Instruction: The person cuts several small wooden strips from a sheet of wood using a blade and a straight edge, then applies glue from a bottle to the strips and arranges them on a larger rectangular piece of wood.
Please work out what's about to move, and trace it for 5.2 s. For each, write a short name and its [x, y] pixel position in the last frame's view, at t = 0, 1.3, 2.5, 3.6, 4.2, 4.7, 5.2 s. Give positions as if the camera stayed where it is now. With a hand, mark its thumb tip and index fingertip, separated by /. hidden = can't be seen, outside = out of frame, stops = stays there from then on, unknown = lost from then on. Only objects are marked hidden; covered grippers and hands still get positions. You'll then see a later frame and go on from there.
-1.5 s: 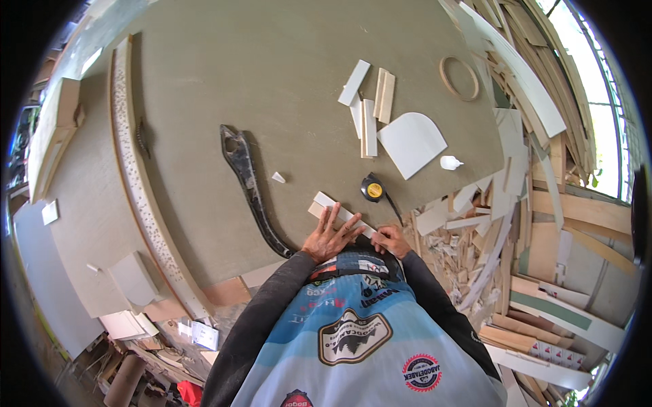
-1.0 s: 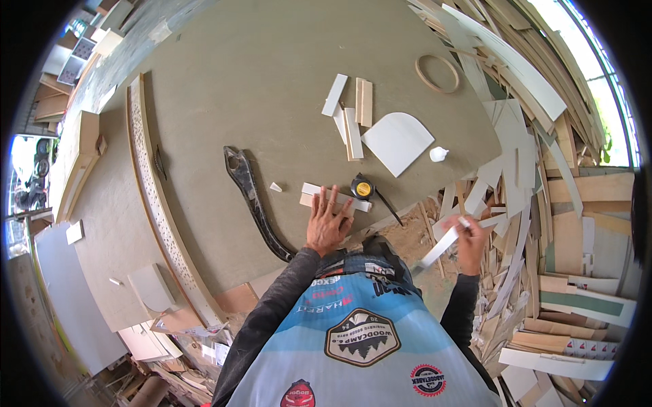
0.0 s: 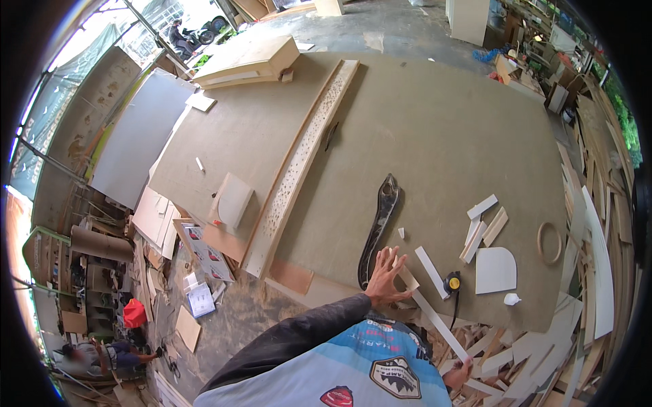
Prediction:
long white strip: [440, 326] [428, 305] [423, 291] [424, 294] [478, 319] [471, 323] [517, 326]
left hand: [411, 292]/[406, 255] [411, 308]/[417, 271] [410, 311]/[426, 299] [411, 314]/[428, 301] [412, 311]/[423, 271] stops
right hand: [470, 358]/[468, 357] [435, 345]/[439, 345] [423, 311]/[421, 327] [427, 318]/[429, 335] [487, 334]/[487, 333] [479, 341]/[478, 337] [507, 348]/[507, 344]

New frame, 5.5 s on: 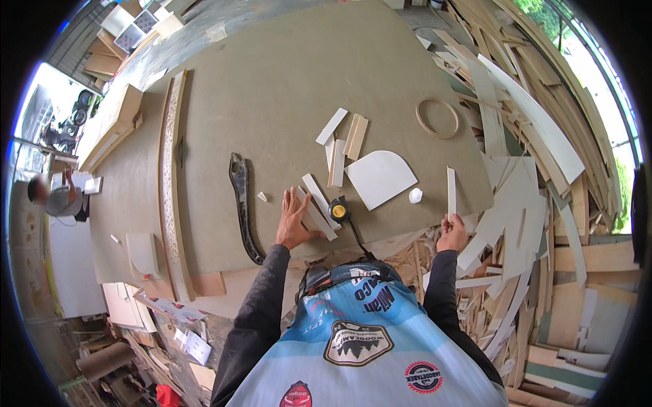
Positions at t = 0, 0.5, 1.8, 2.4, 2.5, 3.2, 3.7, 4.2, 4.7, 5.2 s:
plywood panel with a rounded corner and one white face: [381, 178] [381, 178] [381, 178] [382, 185] [383, 191] [360, 220] [356, 219] [349, 220] [325, 213] [327, 209]
black and yellow tape measure: [339, 211] [339, 211] [317, 171] stops
small white glue bottle: [416, 195] [416, 195] [419, 144] stops
long white strip: [451, 192] [438, 172] stops
short white strip: [320, 200] [320, 200] [312, 154] [315, 150] stops
short white strip: [317, 215] [319, 170] [298, 154] [297, 161] stops
wooden strip with one white face: [307, 218] [301, 174] [288, 164] [288, 161] [288, 161] [288, 161] [288, 161] [292, 154] [282, 147] [323, 168]
left hand: [323, 236]/[309, 194] [316, 199]/[304, 179] [318, 185]/[301, 166] [287, 213]/[280, 199] [287, 214]/[278, 201] [341, 253]/[335, 234] [318, 227]/[315, 219] [299, 171]/[286, 157] [282, 153]/[281, 148] [330, 178]/[338, 169]
right hand: [452, 216]/[455, 213] [444, 192]/[452, 186] [416, 152]/[432, 142] [393, 184]/[401, 158] [399, 181]/[403, 170] [389, 241]/[384, 238] [383, 231]/[383, 218] [364, 238]/[379, 203] [343, 234]/[357, 200] [367, 214]/[373, 201]

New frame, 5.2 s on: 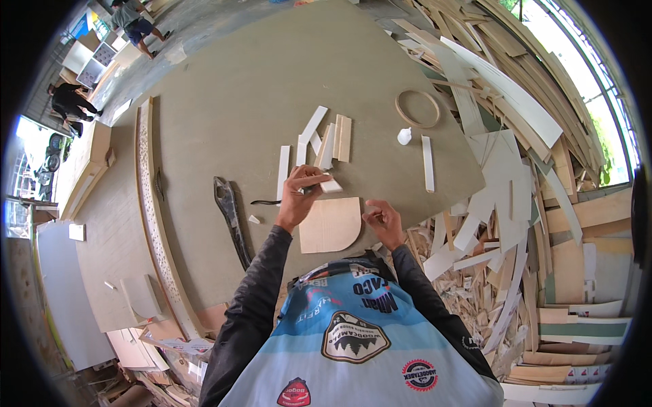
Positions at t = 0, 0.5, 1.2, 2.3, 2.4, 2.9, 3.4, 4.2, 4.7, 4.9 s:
plywood panel with a rounded corner and one white face: [330, 225] [330, 225] [330, 225] [330, 225] [330, 225] [326, 220] [344, 201] [351, 195] stops
wooden strip with one white face: [314, 180] [352, 202] [319, 245] [326, 244] [326, 244] [323, 242] [354, 225] [356, 222] stops
left hand: [322, 188]/[329, 177] [345, 212]/[355, 203] [309, 258]/[304, 235] [307, 254]/[308, 239] [306, 254]/[307, 238] [303, 251]/[305, 238] [341, 243]/[341, 231] stops
right hand: [364, 216]/[367, 203] [353, 218]/[358, 209] [338, 242]/[335, 237] [349, 249]/[348, 238] [347, 249]/[346, 238] [342, 249]/[343, 238] [372, 224]/[369, 211] [373, 223]/[372, 210] [374, 224]/[373, 214] [375, 224]/[374, 215]

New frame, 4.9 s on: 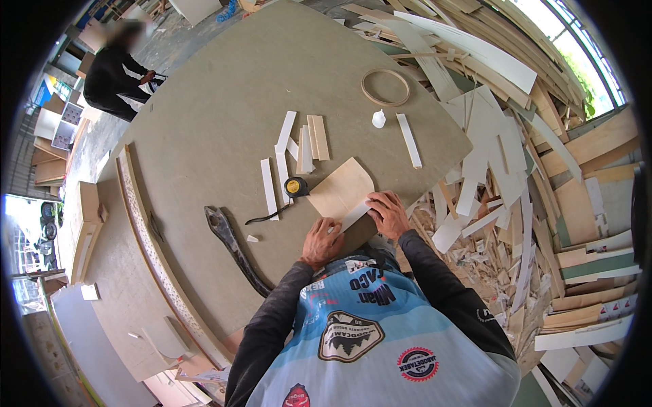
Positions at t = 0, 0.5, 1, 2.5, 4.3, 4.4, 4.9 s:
plywood panel with a rounded corner and one white face: [342, 190] [342, 192] [325, 205] [321, 208] [322, 209] [321, 211] [316, 214]
wooden strip with one white face: [354, 215] [353, 216] [335, 228] [332, 230] [331, 232] [329, 233] [322, 237]
wooden strip with one white face: [313, 137] [313, 137] [313, 137] [345, 195] [346, 195] [345, 198] [342, 205]
left hand: [341, 237]/[341, 226] [339, 238]/[340, 223] [318, 248]/[319, 234] [315, 250]/[317, 235] [317, 248]/[311, 236] [316, 249]/[310, 238] [312, 251]/[303, 238]
right hand: [372, 213]/[370, 205] [378, 209]/[375, 193] [363, 215]/[357, 207] [353, 200]/[356, 195] [355, 200]/[356, 191] [354, 200]/[355, 193] [350, 207]/[351, 202]

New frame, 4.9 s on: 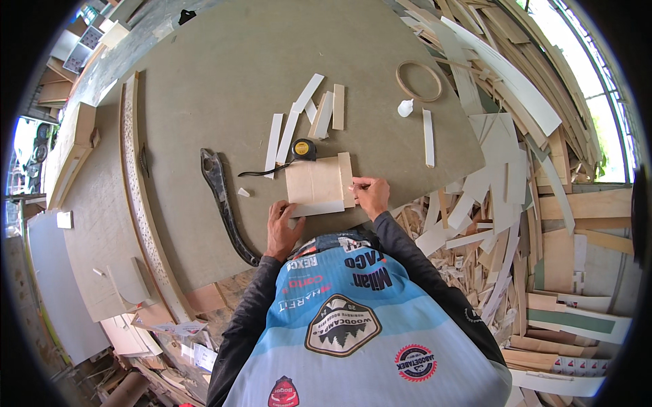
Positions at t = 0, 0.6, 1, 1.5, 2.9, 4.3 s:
wooden strip with one white face: [318, 208] [318, 208] [309, 205] [265, 198] stops
wooden strip with one white face: [346, 180] [348, 180] [347, 188] [347, 197] [363, 192] [306, 235]
left hand: [302, 220]/[296, 205] [303, 220]/[297, 205] [292, 214]/[289, 198] [259, 214]/[246, 200] [356, 212]/[344, 212] [307, 257]/[297, 254]
right hand: [351, 186]/[353, 181] [352, 187]/[354, 183] [351, 190]/[357, 160] [353, 197]/[357, 169] [360, 169]/[362, 173] [317, 161]/[290, 147]

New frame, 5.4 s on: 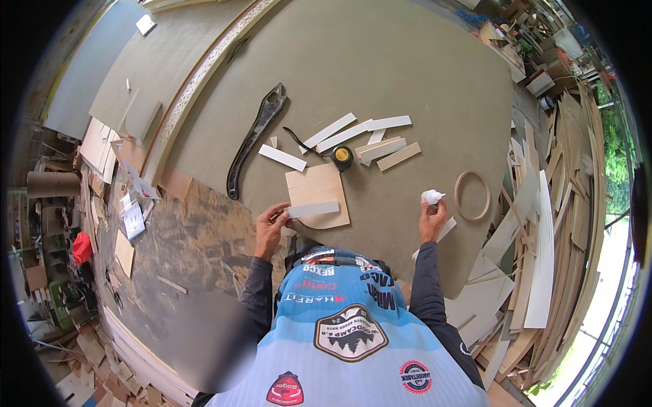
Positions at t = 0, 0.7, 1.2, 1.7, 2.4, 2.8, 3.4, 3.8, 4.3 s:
small white glue bottle: [432, 198] [356, 234] [337, 233] [337, 230] [362, 230] [404, 217] [418, 216] stops
wooden strip with one white face: [313, 210] [319, 208] [319, 207] [319, 209] [317, 210] [319, 208] [323, 220] stops
left hand: [288, 213]/[289, 204] [297, 223]/[297, 210] [295, 221]/[297, 211] [297, 221]/[298, 212] [295, 222]/[295, 208] [295, 225]/[296, 210] [299, 232]/[301, 217] stops
right hand: [423, 200]/[432, 198] [357, 244]/[359, 231] [340, 241]/[345, 232] [338, 239]/[344, 231] [361, 239]/[367, 231] [398, 222]/[406, 215] [375, 231]/[383, 220] [352, 227]/[351, 216] [350, 225]/[349, 217]

